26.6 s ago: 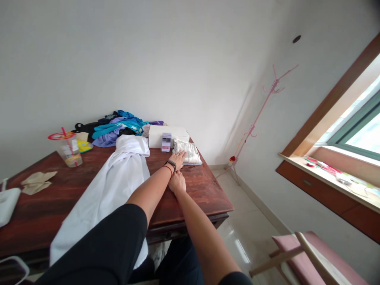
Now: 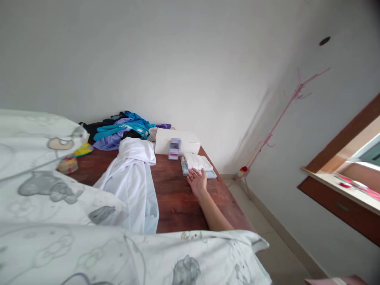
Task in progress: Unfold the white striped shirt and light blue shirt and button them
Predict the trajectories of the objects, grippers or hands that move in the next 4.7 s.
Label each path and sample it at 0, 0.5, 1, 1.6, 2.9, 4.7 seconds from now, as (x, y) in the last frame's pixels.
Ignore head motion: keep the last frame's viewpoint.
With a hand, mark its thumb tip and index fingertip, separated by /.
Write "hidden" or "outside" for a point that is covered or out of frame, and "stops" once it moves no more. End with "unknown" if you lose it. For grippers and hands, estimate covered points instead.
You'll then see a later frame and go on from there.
white striped shirt: (197, 162) (197, 162) (197, 162) (197, 162) (197, 162) (207, 150)
right hand: (202, 167)/(194, 169) (193, 169)/(197, 177) (200, 167)/(191, 167) (203, 167)/(190, 166) (181, 171)/(179, 179) (176, 175)/(175, 180)

